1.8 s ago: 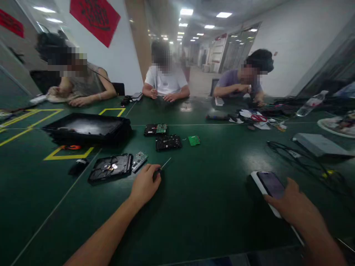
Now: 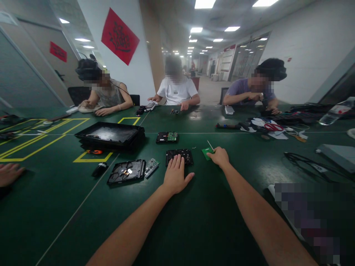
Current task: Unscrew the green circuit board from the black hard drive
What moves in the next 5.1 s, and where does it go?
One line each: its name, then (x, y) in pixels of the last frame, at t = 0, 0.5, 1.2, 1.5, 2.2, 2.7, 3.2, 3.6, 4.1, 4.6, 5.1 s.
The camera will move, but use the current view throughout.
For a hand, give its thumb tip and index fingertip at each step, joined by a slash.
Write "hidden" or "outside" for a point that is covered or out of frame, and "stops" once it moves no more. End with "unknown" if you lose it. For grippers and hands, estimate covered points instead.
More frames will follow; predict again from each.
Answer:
small screwdriver with black and yellow handle: (214, 150) (222, 162) (212, 165) (213, 166) (213, 167) (213, 165) (211, 166) (214, 165) (212, 165) (216, 162) (200, 144)
black hard drive: (179, 157) (185, 169) (189, 171) stops
green circuit board: (208, 153) (207, 165) (197, 169) (197, 171) stops
left hand: (193, 173)/(186, 157) (190, 182)/(188, 168) (191, 187)/(185, 167) (192, 187)/(188, 169) (190, 185)/(187, 169) (190, 186)/(187, 168) (190, 186)/(187, 169) (192, 187)/(192, 170) (196, 195)/(197, 174) stops
right hand: (208, 153)/(214, 152) (212, 163)/(211, 162) (202, 168)/(202, 160) (202, 169)/(203, 160) (201, 171)/(203, 161) (202, 170)/(203, 161) (200, 170)/(202, 162) (204, 168)/(204, 164) (205, 167)/(204, 163) (209, 163)/(206, 161) (195, 146)/(199, 146)

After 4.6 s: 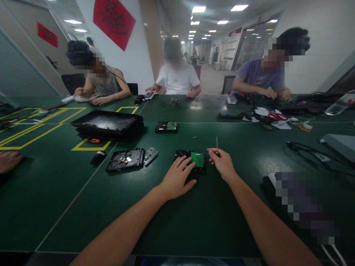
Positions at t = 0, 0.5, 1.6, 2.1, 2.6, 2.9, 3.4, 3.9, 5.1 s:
small screwdriver with black and yellow handle: (217, 151) (200, 133) (213, 154) (220, 156) (217, 159) (216, 158) (206, 168) (203, 166) (200, 172)
bunch of tiny screws: (194, 137) (195, 137) (210, 158) (214, 167) hidden hidden hidden hidden hidden
left hand: (195, 182)/(197, 163) (194, 181)/(196, 162) (193, 180)/(196, 163) (188, 170)/(192, 162) (190, 166)/(195, 157) (193, 172)/(199, 166) (192, 172)/(198, 169) (191, 172)/(193, 169) (192, 174)/(197, 174)
right hand: (209, 151)/(207, 150) (195, 135)/(199, 136) (211, 157)/(213, 158) (216, 159)/(216, 159) (214, 165)/(212, 160) (212, 163)/(211, 163) (203, 174)/(201, 175) (200, 170)/(198, 169) (198, 175)/(198, 175)

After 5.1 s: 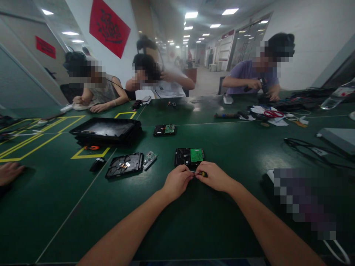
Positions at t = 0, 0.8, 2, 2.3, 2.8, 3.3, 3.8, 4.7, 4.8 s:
small screwdriver with black and yellow handle: (199, 173) (198, 174) (201, 170) (201, 171) (200, 173) (201, 168) (199, 168) (215, 154) (216, 154)
left hand: (192, 175)/(196, 174) (192, 175)/(194, 176) (189, 175)/(192, 174) (191, 175)/(193, 174) (193, 177)/(196, 177) (200, 174)/(197, 177) (196, 177)/(196, 171) (165, 163)/(169, 163) (166, 164)/(170, 164)
right hand: (197, 176)/(197, 176) (197, 176)/(196, 176) (203, 173)/(199, 172) (201, 173)/(197, 172) (198, 174)/(198, 175) (196, 167)/(196, 168) (194, 169)/(194, 172) (207, 159)/(206, 158) (208, 159)/(206, 158)

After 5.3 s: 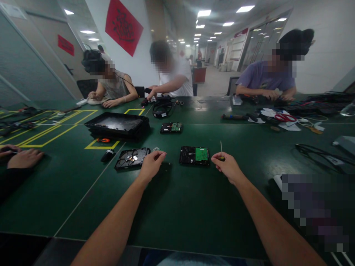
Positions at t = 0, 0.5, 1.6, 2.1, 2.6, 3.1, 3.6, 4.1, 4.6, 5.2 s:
left hand: (165, 154)/(167, 155) (168, 172)/(170, 160) (170, 164)/(172, 164) (169, 160)/(171, 161) (172, 164)/(173, 165) (171, 163)/(172, 166) (168, 161)/(170, 161) stops

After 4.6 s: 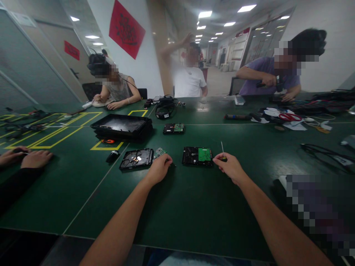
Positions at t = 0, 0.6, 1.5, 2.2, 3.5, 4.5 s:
left hand: (171, 161)/(172, 162) (170, 162)/(172, 164) (171, 161)/(174, 163) (173, 162)/(174, 163) (170, 161)/(172, 161) (179, 165)/(179, 160)

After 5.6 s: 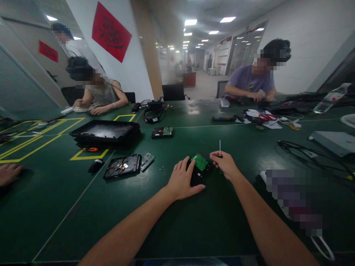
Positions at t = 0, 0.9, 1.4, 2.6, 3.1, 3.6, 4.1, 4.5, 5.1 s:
small screwdriver with black and yellow handle: (220, 152) (215, 156) (215, 156) (209, 159) stops
left hand: (204, 187)/(197, 159) (201, 184)/(202, 166) (201, 179)/(201, 162) stops
right hand: (210, 157)/(210, 155) (206, 160)/(206, 160) (207, 161)/(206, 161) (202, 166)/(202, 166) stops

